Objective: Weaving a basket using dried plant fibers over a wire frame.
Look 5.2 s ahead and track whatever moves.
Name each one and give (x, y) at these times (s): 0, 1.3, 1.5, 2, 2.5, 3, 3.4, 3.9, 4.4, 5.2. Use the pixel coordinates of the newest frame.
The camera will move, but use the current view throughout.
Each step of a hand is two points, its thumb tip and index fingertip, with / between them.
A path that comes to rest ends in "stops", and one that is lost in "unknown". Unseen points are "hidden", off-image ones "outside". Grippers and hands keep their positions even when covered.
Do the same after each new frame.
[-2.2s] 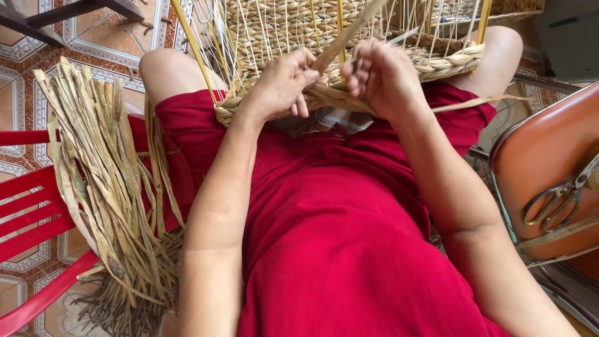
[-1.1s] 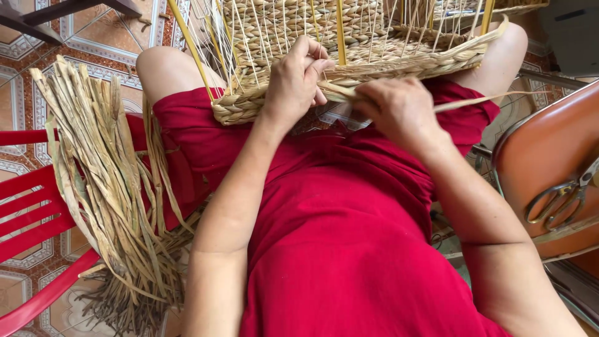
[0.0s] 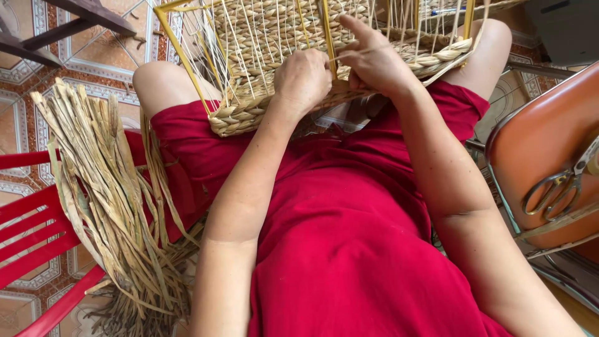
dried fiber weaving strands: (342, 80) (381, 87) (432, 64) (439, 96) (407, 86) (374, 122) (359, 83) (373, 80) (364, 107) (359, 103)
left hand: (318, 69)/(320, 76) (208, 93)/(205, 80) (202, 91)/(198, 77) (188, 92)/(186, 76) (233, 80)/(226, 62) (313, 96)/(339, 84) (330, 80)/(326, 73) (327, 91)/(328, 85) (333, 75)/(334, 78) (343, 70)/(343, 69)
right hand: (343, 56)/(344, 13) (405, 71)/(403, 65) (483, 46)/(480, 45) (475, 84)/(462, 84) (505, 103)/(516, 89) (431, 145)/(424, 122) (391, 102)/(386, 91) (343, 69)/(348, 66) (374, 90)/(372, 70) (379, 119)/(382, 107)

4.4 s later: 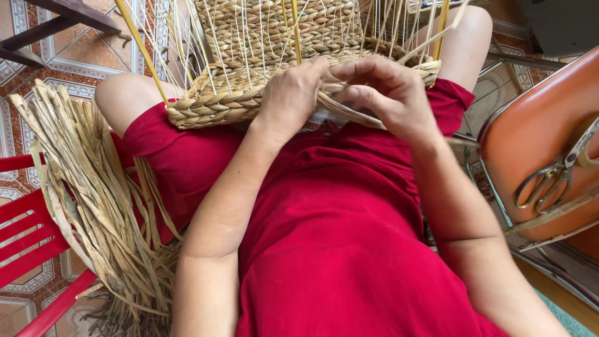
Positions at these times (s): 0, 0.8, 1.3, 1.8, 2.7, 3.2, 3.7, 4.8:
dried fiber weaving strands: (351, 103) (346, 98) (368, 64) (372, 74) (352, 100) (397, 56) (385, 57) (403, 79)
left hand: (318, 71)/(319, 74) (325, 65)/(327, 64) (329, 78)/(325, 71) (336, 69)/(337, 68) (339, 75)/(337, 65) (351, 75)/(344, 73) (341, 80)/(345, 73) (328, 58)/(321, 57)
right hand: (354, 86)/(351, 65) (364, 116)/(367, 103) (352, 77)/(351, 65) (369, 87)/(362, 82) (362, 124)/(370, 114) (450, 79)/(457, 66) (365, 67)/(368, 50) (419, 78)/(429, 77)

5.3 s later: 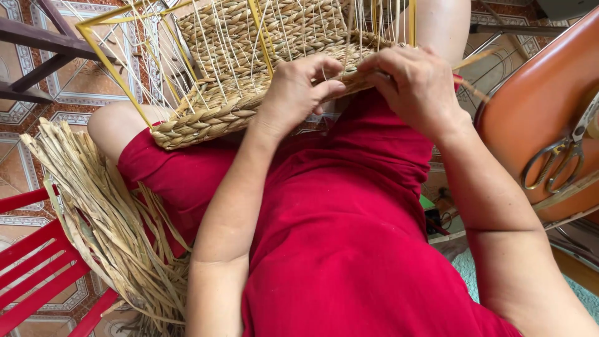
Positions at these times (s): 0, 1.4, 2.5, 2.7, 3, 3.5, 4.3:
woven basket on yellow wire frame: (267, 66) (263, 60) (264, 61) (266, 60) (267, 58) (264, 56) (268, 52)
dried fiber weaving strands: (356, 80) (365, 65) (391, 64) (375, 36) (380, 35) (396, 37) (405, 53)
left hand: (342, 76)/(338, 67) (320, 65)/(317, 55) (360, 70)/(354, 69) (349, 61)/(345, 60) (346, 59)/(346, 55) (352, 61)/(350, 60) (343, 63)/(337, 26)
right hand: (365, 76)/(366, 70) (375, 78)/(376, 68) (401, 57)/(399, 50) (373, 66)/(370, 56) (371, 39)/(370, 34) (409, 49)/outside (368, 96)/(369, 73)

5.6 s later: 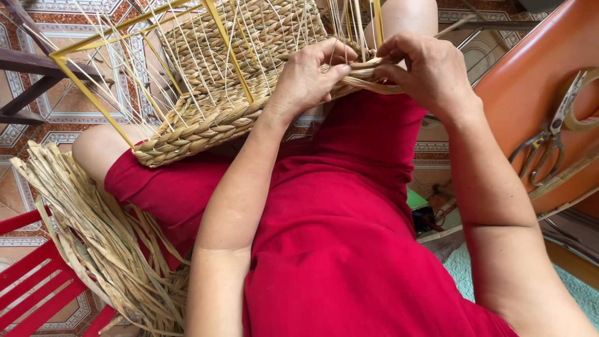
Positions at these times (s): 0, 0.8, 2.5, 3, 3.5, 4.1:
dried plant fiber strand: hidden hidden (208, 163) (293, 69) outside outside
dried fiber weaving strands: (370, 73) (355, 82) (381, 85) stops
left hand: (348, 65)/(351, 62) (329, 87)/(327, 49) (177, 209)/(195, 200) (97, 166)/(92, 156) (67, 175)/(70, 163) (89, 177)/(91, 172)
right hand: (377, 67)/(383, 52) (373, 93)/(379, 85) (248, 129)/(230, 103) unknown

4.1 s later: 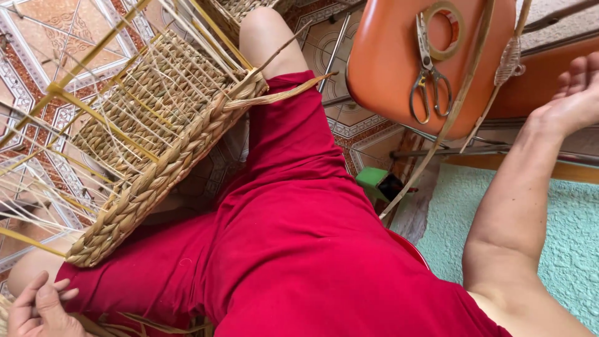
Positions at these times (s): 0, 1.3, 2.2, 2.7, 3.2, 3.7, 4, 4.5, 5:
dried plant fiber strand: (560, 15) hidden hidden hidden hidden hidden (387, 87) stops
long dried plant fiber strand: hidden (61, 301) (39, 322) outside (254, 115) (304, 39) (324, 35) (316, 29) (315, 27)
dried fiber weaving strands: (276, 94) (276, 94) (276, 94) (276, 94) (276, 94) (276, 94) (243, 91) (233, 87) (236, 87)
left hand: (45, 292)/(47, 286) (78, 312)/(77, 314) outside outside/(9, 327) (186, 205)/(178, 186) (202, 118)/(202, 109) (221, 83)/(210, 75) (221, 100)/(212, 101) (213, 80)/(200, 79)

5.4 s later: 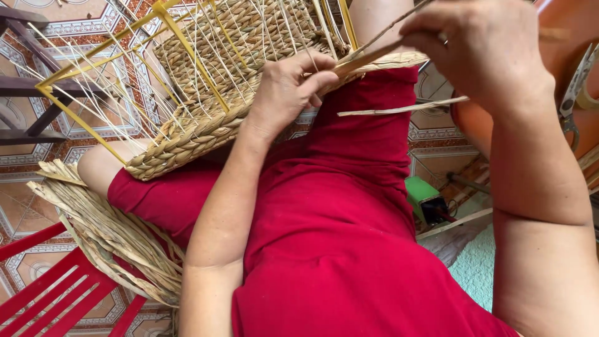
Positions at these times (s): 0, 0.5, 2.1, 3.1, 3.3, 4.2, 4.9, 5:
long dried plant fiber strand: (402, 61) (392, 89) (406, 16) (346, 3) (344, 2) (393, 35) (440, 44) (441, 43)
dried fiber weaving strands: (374, 54) (345, 38) (387, 44) (374, 80) (380, 76) (387, 74) (382, 74) (382, 74)
left hand: (327, 68)/(334, 63) (325, 69)/(324, 63) (346, 57)/(341, 56) (358, 60)/(347, 58) (349, 46)/(343, 46) (355, 38)/(356, 43) (313, 113)/(317, 106) (319, 117)/(322, 108)
right hand: (401, 45)/(402, 31) (334, 49)/(330, 46) unknown

